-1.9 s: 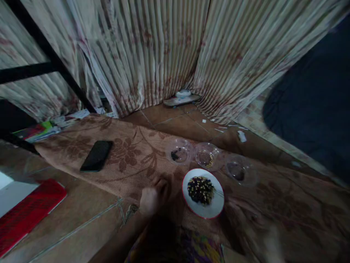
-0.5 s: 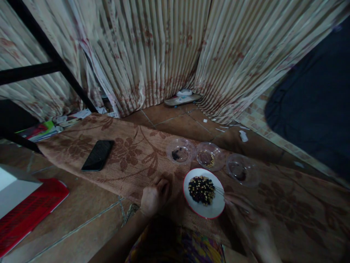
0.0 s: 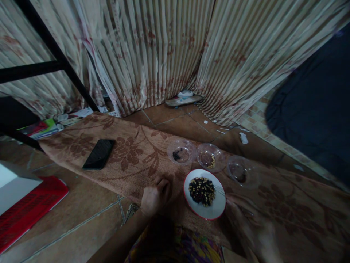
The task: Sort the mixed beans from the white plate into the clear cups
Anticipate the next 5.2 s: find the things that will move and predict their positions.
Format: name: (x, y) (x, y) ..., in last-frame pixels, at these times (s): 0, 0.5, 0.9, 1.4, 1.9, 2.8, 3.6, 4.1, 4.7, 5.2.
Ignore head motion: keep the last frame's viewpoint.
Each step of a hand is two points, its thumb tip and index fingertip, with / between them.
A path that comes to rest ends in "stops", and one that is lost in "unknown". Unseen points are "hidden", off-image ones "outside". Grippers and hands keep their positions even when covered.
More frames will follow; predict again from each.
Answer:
pair of metal chopsticks: (231, 199) (230, 201) (232, 201) (211, 162) (240, 192) (225, 197) stops
right hand: (230, 203)/(226, 201) (228, 204)/(223, 203) (230, 205)/(227, 202) (208, 162)/(205, 161) (236, 193)/(236, 192) (223, 203)/(218, 198) (223, 206)/(217, 200) (225, 206)/(220, 202) (225, 206)/(218, 202) (225, 204)/(222, 200)

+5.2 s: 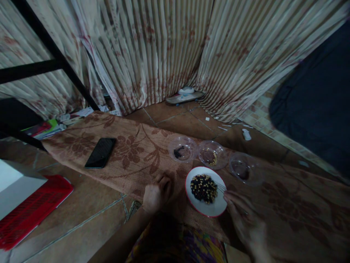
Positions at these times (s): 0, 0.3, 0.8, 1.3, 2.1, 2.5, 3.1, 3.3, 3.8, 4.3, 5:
pair of metal chopsticks: (229, 197) (228, 197) (231, 198) (228, 197) (226, 198) (224, 196) (224, 197) (224, 197) (225, 197) (230, 191) (238, 182)

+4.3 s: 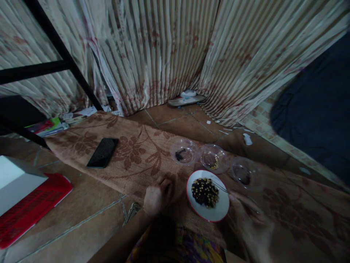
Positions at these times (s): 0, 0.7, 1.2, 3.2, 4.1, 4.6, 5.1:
pair of metal chopsticks: (231, 196) (239, 186) (239, 210) (240, 206) (242, 208) (237, 206) (236, 206)

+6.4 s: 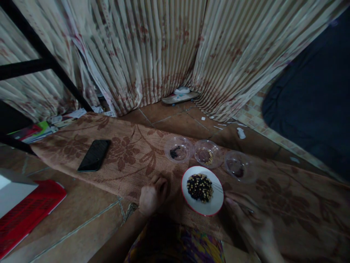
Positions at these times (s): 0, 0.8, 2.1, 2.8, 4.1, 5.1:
pair of metal chopsticks: (230, 197) (232, 199) (238, 203) (230, 203) (226, 205) (223, 211)
right hand: (229, 201)/(225, 198) (230, 201)/(226, 197) (237, 204)/(237, 202) (231, 208)/(229, 205) (223, 204)/(221, 203) (222, 210)/(220, 207)

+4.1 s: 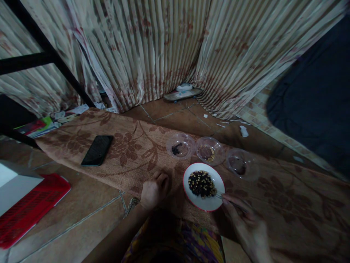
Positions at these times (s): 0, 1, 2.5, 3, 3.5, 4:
pair of metal chopsticks: (227, 201) (224, 207) (269, 179) (258, 198) (224, 201) (225, 199)
right hand: (224, 201)/(222, 199) (223, 206)/(221, 203) (274, 178)/(274, 179) (252, 197)/(252, 194) (224, 202)/(221, 200) (223, 198)/(222, 197)

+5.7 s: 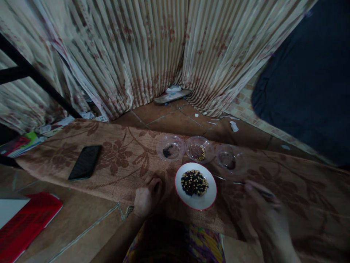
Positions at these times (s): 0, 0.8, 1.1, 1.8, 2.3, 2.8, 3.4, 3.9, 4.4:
pair of metal chopsticks: (244, 186) (205, 189) (215, 185) (226, 189) (219, 185) (217, 190) (222, 197) stops
right hand: (245, 185)/(246, 182) (198, 188)/(195, 185) (212, 187)/(212, 183) (223, 184)/(221, 186) (216, 185)/(213, 182) (213, 194)/(210, 191) (219, 199)/(216, 194) stops

